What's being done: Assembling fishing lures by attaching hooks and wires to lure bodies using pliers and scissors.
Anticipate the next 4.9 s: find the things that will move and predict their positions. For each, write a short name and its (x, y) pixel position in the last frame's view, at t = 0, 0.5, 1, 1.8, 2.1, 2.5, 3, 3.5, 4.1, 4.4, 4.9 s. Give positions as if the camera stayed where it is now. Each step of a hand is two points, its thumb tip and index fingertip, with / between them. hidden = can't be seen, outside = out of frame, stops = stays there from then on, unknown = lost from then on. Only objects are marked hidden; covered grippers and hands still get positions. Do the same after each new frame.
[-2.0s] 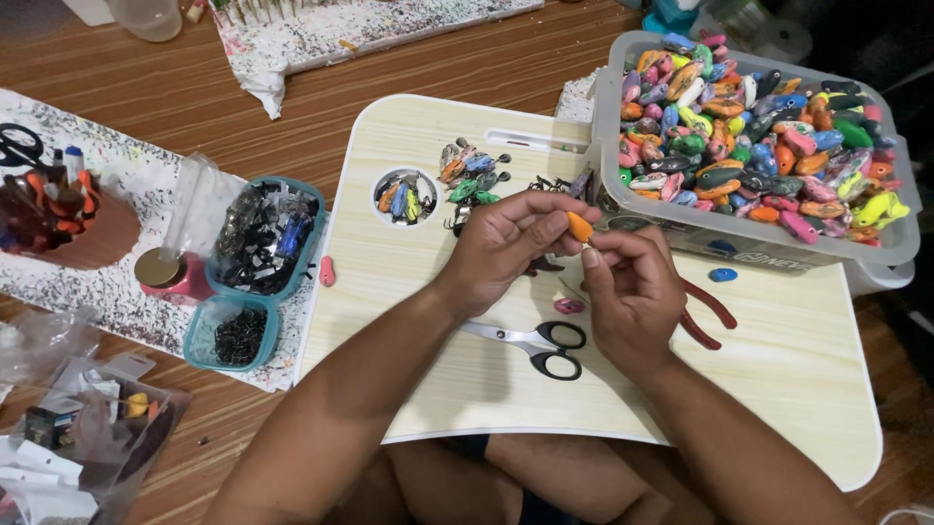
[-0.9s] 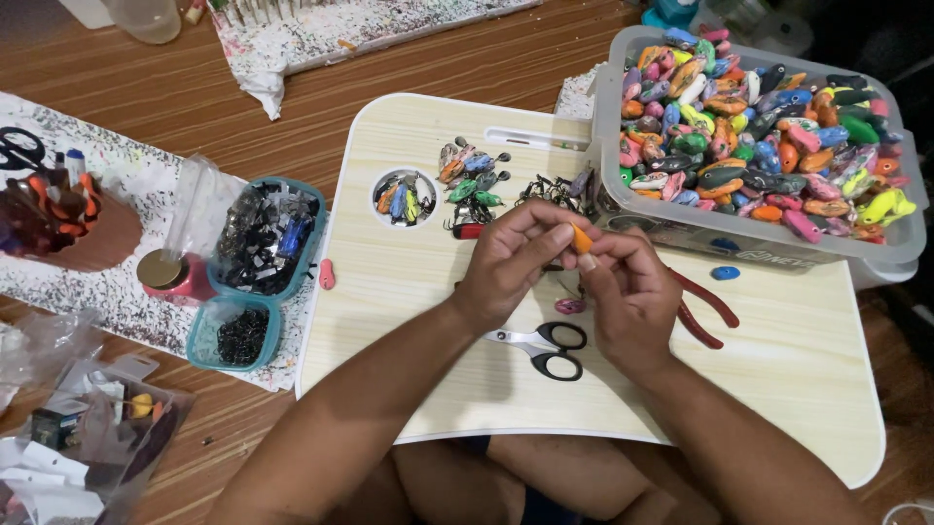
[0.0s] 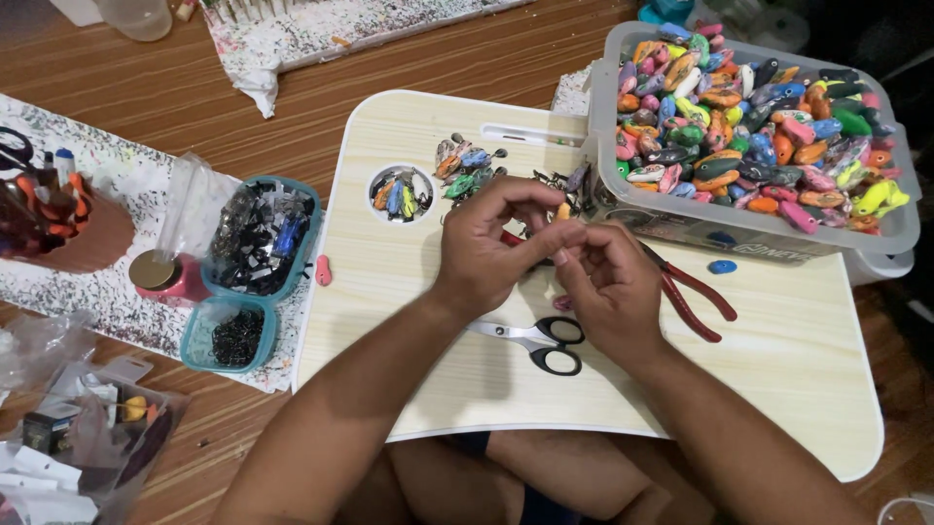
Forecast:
orange fishing lure: (563, 214) (568, 213) (567, 209) (579, 220) (579, 221) (582, 226) (581, 225) (582, 227) stops
left hand: (580, 232)/(562, 196) (567, 213)/(565, 184) (549, 198)/(567, 177) (561, 214)/(582, 196) (560, 213)/(582, 194) (565, 220)/(583, 203) (561, 221)/(580, 205) (563, 223)/(582, 208) (564, 225)/(582, 211) stops
right hand: (559, 254)/(566, 240) (575, 238)/(577, 225) (585, 246)/(585, 220) (592, 244)/(594, 230) (595, 243)/(595, 233) (597, 242)/(595, 234) (597, 242)/(594, 234) (598, 241)/(596, 235) (597, 244)/(598, 239) (594, 244)/(597, 240) (582, 253)/(580, 243)

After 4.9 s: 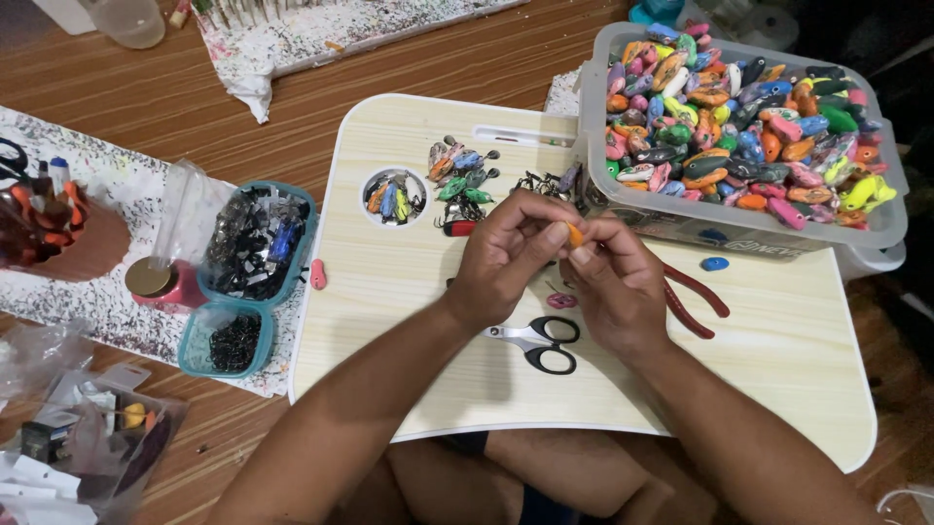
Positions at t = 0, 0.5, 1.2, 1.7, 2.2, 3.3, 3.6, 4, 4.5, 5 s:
orange fishing lure: (574, 235) (548, 208) (557, 233) (567, 228) (557, 210) (571, 221) stops
left hand: (561, 231)/(572, 217) (528, 199)/(550, 179) (572, 255)/(558, 211) (574, 244)/(571, 211) (545, 209)/(555, 181) (552, 218)/(570, 197) stops
right hand: (577, 254)/(575, 244) (565, 254)/(562, 240) (550, 271)/(555, 261) (564, 252)/(569, 240) (580, 250)/(571, 218) (586, 249)/(586, 235) (589, 246)/(588, 232) stops

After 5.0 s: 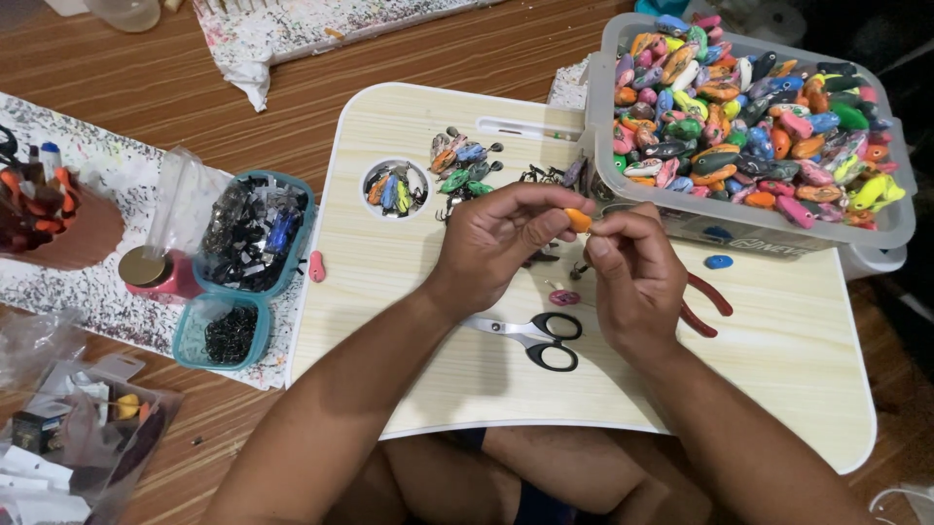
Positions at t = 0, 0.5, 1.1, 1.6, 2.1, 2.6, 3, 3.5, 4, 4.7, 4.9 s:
orange fishing lure: (576, 220) (579, 223) (574, 228) (567, 217) (555, 206) (554, 217) (555, 214) (571, 215) (551, 222) (561, 231) (560, 229)
left hand: (560, 217)/(577, 199) (561, 224)/(576, 205) (559, 225)/(570, 209) (551, 212)/(568, 195) (544, 202)/(553, 174) (567, 240)/(550, 195) (570, 233)/(553, 193) (573, 228)/(578, 198) (563, 225)/(569, 210) (573, 237)/(578, 221) (572, 238)/(575, 225)
right hand: (596, 236)/(593, 225) (593, 234)/(591, 228) (588, 247)/(590, 240) (577, 253)/(580, 237) (560, 258)/(564, 239) (557, 258)/(562, 247) (556, 255)/(562, 246) (584, 230)/(588, 219) (663, 205)/(689, 193) (592, 231)/(588, 223) (596, 232)/(591, 226)

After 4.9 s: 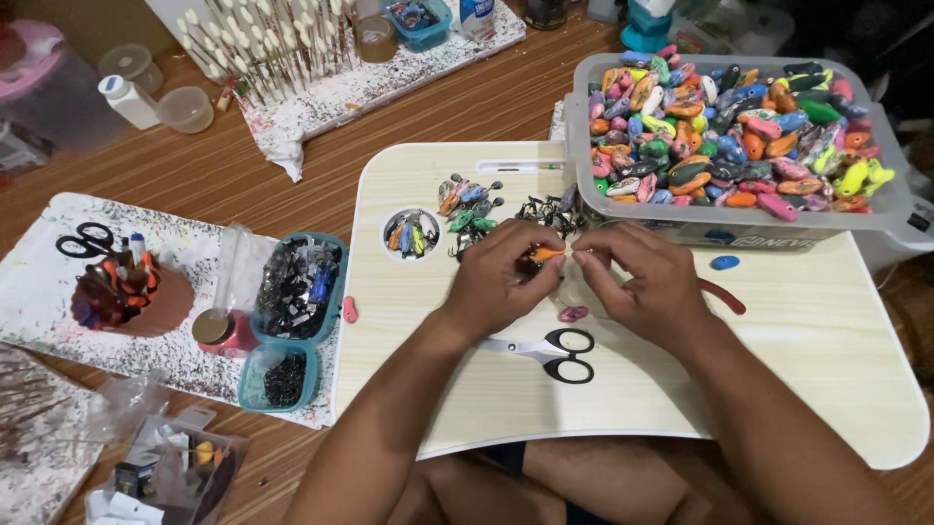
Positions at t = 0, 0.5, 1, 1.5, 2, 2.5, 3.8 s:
orange fishing lure: (546, 254) (549, 261) (543, 262) (541, 262) (577, 244) (586, 235) (585, 248)
left hand: (559, 260)/(560, 248) (563, 271)/(564, 260) (558, 277)/(554, 265) (557, 273)/(554, 263) (572, 269)/(563, 210) (553, 242)/(552, 230) (564, 252)/(573, 241)
right hand: (579, 251)/(572, 247) (590, 256)/(586, 266) (587, 270)/(582, 275) (601, 264)/(594, 266) (590, 251)/(585, 236) (592, 243)/(591, 222) (595, 252)/(596, 237)

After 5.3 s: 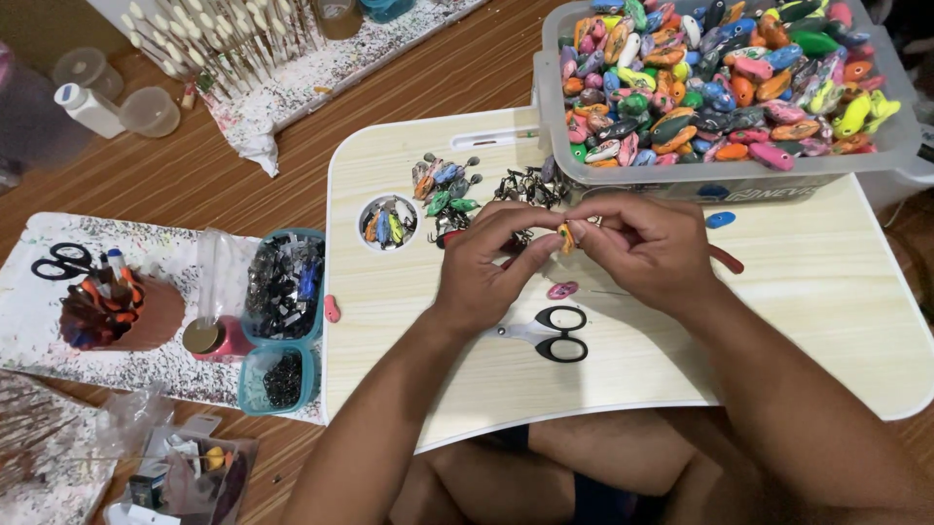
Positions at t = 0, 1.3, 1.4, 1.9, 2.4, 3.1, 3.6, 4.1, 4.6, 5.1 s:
orange fishing lure: (565, 239) (563, 249) (558, 242) (551, 244) (537, 225) (542, 227) (540, 225) (544, 224) (551, 234) (549, 247)
left hand: (556, 242)/(558, 221) (556, 239)/(556, 234) (551, 241)/(551, 228) (557, 254)/(529, 236) (545, 232)/(496, 215) (543, 233)/(500, 218) (529, 219)/(499, 217) (531, 221)/(532, 214) (547, 232)/(556, 217) (545, 240)/(552, 230)
right hand: (575, 227)/(573, 218) (581, 216)/(581, 210) (579, 213)/(579, 207) (557, 232)/(549, 224) (578, 232)/(579, 232) (582, 258)/(592, 260) (569, 229)/(557, 230) (577, 222)/(564, 214) (572, 235)/(563, 231) (567, 252)/(561, 236)

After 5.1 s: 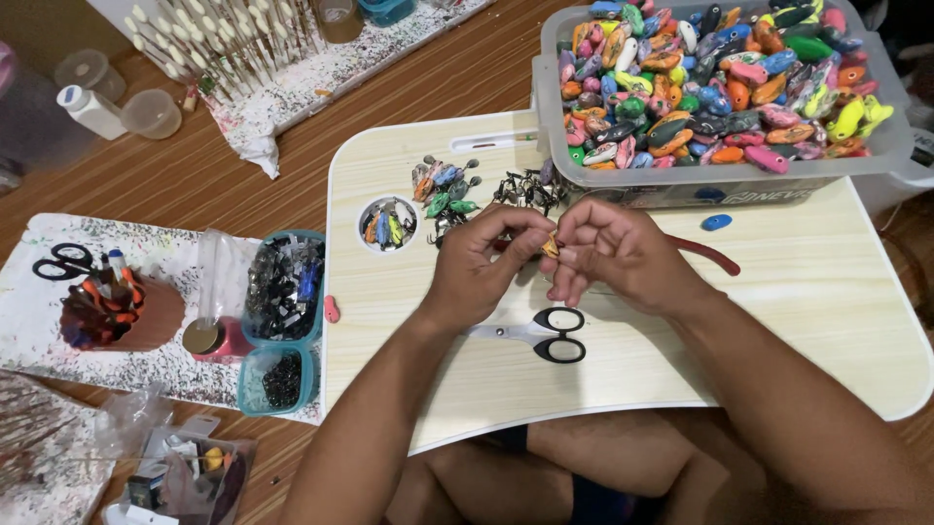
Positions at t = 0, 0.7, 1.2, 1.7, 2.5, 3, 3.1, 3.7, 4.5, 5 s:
orange fishing lure: (550, 246) (547, 223) (546, 227) (550, 226) (545, 226) (550, 231) (549, 226) (537, 223) (536, 236) (544, 249)
red-handled long-nose pliers: (684, 252) (684, 252) (684, 252) (684, 252) (684, 252) (684, 252) (684, 252) (620, 233) (665, 250) (638, 262)
left hand: (546, 240)/(553, 230) (547, 226)/(556, 207) (542, 232)/(549, 208) (536, 227)/(548, 207) (528, 224)/(538, 199) (539, 230)/(550, 210) (553, 246)/(549, 206) (554, 251)/(537, 202) (550, 260)/(544, 214) (558, 277)/(554, 238)
right hand: (567, 252)/(561, 236) (572, 236)/(570, 212) (569, 240)/(567, 215) (569, 240)/(567, 215) (555, 250)/(572, 228) (553, 252)/(572, 239) (557, 248)/(578, 236) (628, 268)/(623, 226) (697, 259)/(707, 256) (668, 256)/(661, 237)

